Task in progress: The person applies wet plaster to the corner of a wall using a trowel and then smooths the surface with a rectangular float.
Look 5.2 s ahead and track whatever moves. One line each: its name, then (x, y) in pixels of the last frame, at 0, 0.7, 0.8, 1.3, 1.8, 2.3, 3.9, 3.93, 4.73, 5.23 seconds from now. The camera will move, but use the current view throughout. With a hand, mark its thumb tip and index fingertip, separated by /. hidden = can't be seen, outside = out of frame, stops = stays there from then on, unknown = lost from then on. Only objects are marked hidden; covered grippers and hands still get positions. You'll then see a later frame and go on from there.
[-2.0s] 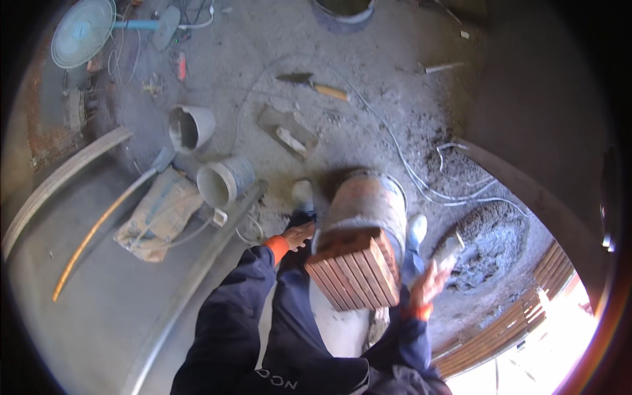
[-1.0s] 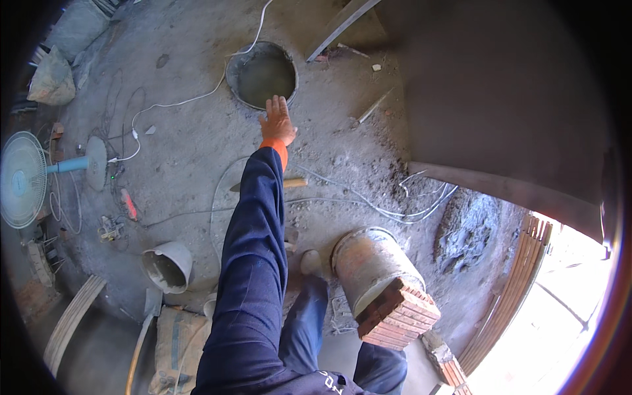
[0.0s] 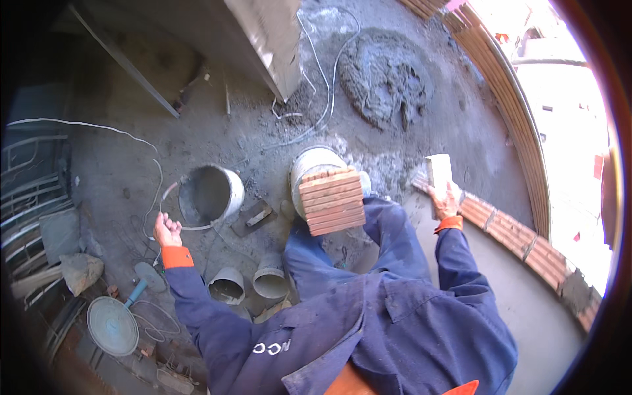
grey water bucket with wire handle: (210, 196) (192, 267) (196, 261) (198, 208) (145, 184) hidden (167, 212) (170, 213) (176, 219) (189, 219)
rectangular plastering float: (439, 175) (444, 93) (439, 95) hidden hidden hidden hidden hidden hidden hidden
left hand: (157, 212)/(164, 215) (140, 340)/(148, 341) (139, 337)/(149, 337) (122, 294)/(138, 294) unknown
right hand: (428, 190)/(442, 180) (442, 105)/(445, 89) (434, 108)/(438, 93) unknown

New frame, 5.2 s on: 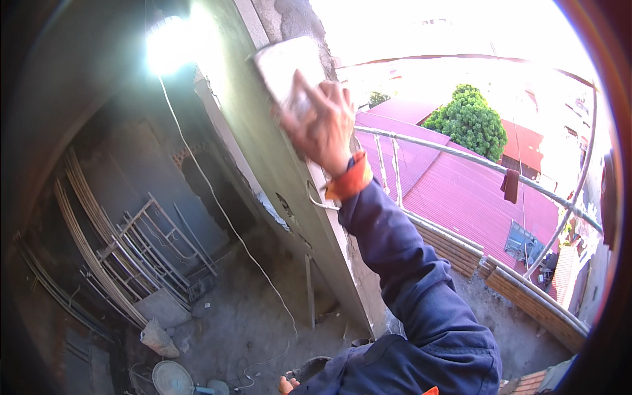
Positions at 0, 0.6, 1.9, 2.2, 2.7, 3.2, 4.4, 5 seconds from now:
grey water bucket with wire handle: (313, 368) (307, 375) (311, 377) (309, 377) (312, 380) (314, 380) hidden (324, 384)
rectangular plastering float: (293, 81) (249, 151) (365, 141) (270, 151) (254, 138) (263, 111) (296, 21) (302, 107)
left hand: (278, 371)/(289, 375) (276, 381)/(287, 385) (276, 385)/(287, 388) (278, 385)/(288, 388) (280, 387)/(291, 390) (290, 377)/(300, 380) (293, 376)/(303, 379) outside
right hand: (284, 117)/(307, 81) (262, 172)/(274, 134) (355, 154)/(378, 128) (282, 179)/(303, 146) (260, 170)/(282, 130) (266, 145)/(291, 105) (279, 40)/(305, 14) (285, 83)/(307, 47)

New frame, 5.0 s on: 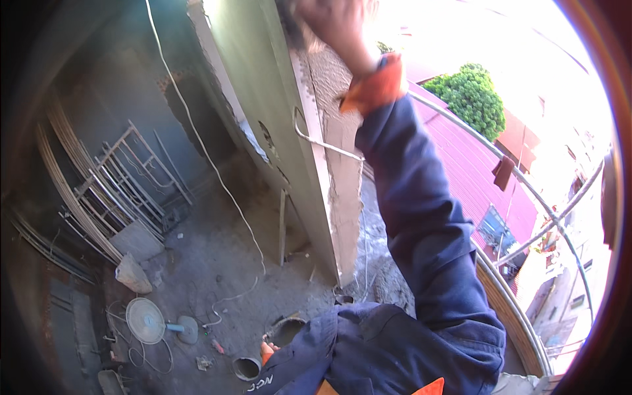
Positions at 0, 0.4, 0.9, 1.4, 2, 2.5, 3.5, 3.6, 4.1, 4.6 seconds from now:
grey water bucket with wire handle: (286, 331) (292, 333) (298, 332) (295, 328) (302, 322) (312, 310) (321, 307) stops
rectangular plastering float: (301, 20) (401, 138) (406, 221) (420, 276) (419, 296) (394, 293) (328, 306) (317, 312) (305, 346) (297, 351)
left hand: (259, 341)/(268, 344) (262, 337)/(271, 340) (269, 332)/(275, 336) (273, 328)/(279, 331) (290, 322)/(295, 324) (301, 310)/(304, 312) (326, 324)/(331, 322) (316, 330)/(321, 327) (313, 346)/(313, 348) (307, 349)/(307, 354)
right hand: outside (384, 155)/(419, 127) (397, 225)/(419, 211) (412, 277)/(430, 266) (416, 304)/(421, 286) (392, 298)/(398, 285) (339, 302)/(333, 301) (321, 307)/(317, 309) (298, 316)/(296, 313) (288, 319)/(288, 316)

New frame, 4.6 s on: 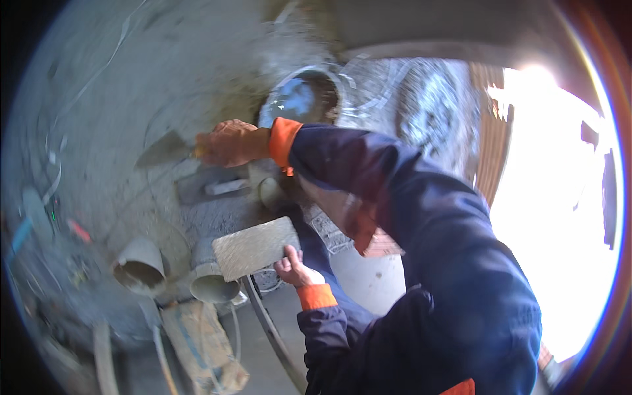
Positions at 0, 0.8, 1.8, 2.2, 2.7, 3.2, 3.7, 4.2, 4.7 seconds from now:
rectangular plastering float: (257, 248) (376, 242) (505, 249) hidden hidden hidden hidden hidden hidden
pointed trowel with wooden handle: (176, 150) (411, 141) (483, 149) (510, 177) (579, 223) hidden hidden hidden hidden
left hand: (288, 246)/(283, 252) (396, 275)/(365, 254) (497, 272)/(477, 267) unknown
right hand: (222, 155)/(218, 143) (410, 150)/(404, 154) (484, 171)/(477, 169) (514, 196)/(508, 200) (578, 234)/(563, 232) unknown

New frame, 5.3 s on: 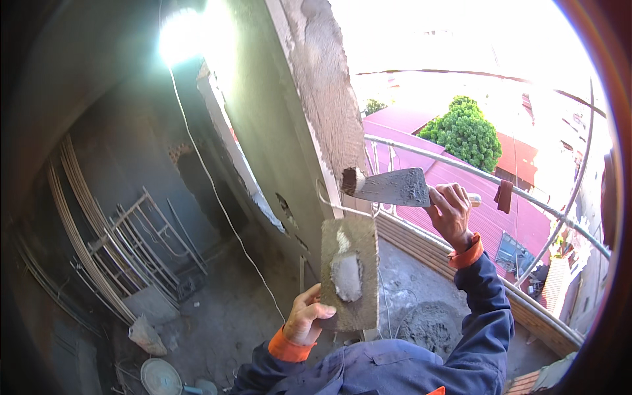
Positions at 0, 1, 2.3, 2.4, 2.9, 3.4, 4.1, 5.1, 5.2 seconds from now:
rectangular plastering float: (350, 274) (230, 272) (237, 290) (240, 287) (229, 292) (225, 284) (219, 291) (237, 253) (239, 254)
pointed trowel with wooden handle: (400, 188) (352, 35) (429, 153) (421, 170) (324, 66) (331, 30) (317, 6) (309, 53) (314, 53)
left hand: (328, 310)/(340, 287) (217, 296)/(226, 286) (225, 312)/(233, 300) (226, 306)/(235, 295) (220, 309)/(228, 300) (216, 300)/(225, 293) (212, 306)/(218, 299) (225, 272)/(233, 267) (228, 272)/(236, 268)
right hand: (432, 201)/(435, 189) (392, 55)/(392, 52) (444, 173)/(444, 185) (440, 192)/(438, 201) (351, 85)/(350, 103) (358, 50)/(355, 68) (342, 22)/(344, 38) (338, 67)/(340, 78) (344, 66)/(343, 81)

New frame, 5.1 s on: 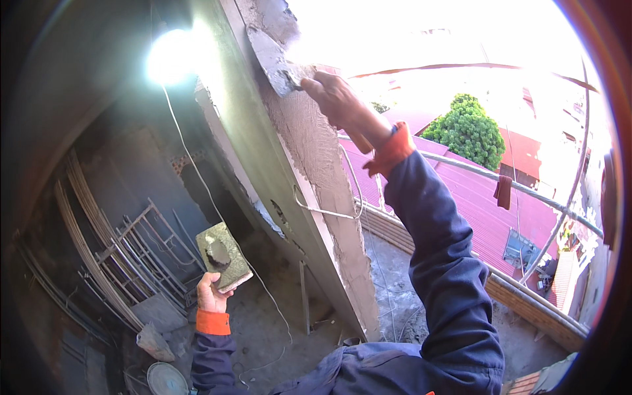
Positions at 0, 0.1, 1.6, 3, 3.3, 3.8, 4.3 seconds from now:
rectangular plastering float: (224, 257) (226, 258) (306, 271) (220, 293) (221, 271) (218, 277) (222, 283)
pointed trowel with wooden handle: (275, 65) (280, 65) (334, 121) (280, 16) (281, 35) (285, 66) (281, 13)
left hand: (213, 274)/(221, 270) (216, 274)/(224, 270) (294, 306)/(300, 288) (215, 311)/(220, 302) (215, 290)/(220, 284) (213, 294)/(218, 289) (218, 300)/(222, 298)
right hand: (303, 76)/(309, 86) (308, 75)/(311, 88) (369, 154)/(378, 137) (305, 23)/(305, 42) (320, 43)/(317, 63) (322, 81)/(320, 100) (304, 15)/(315, 34)

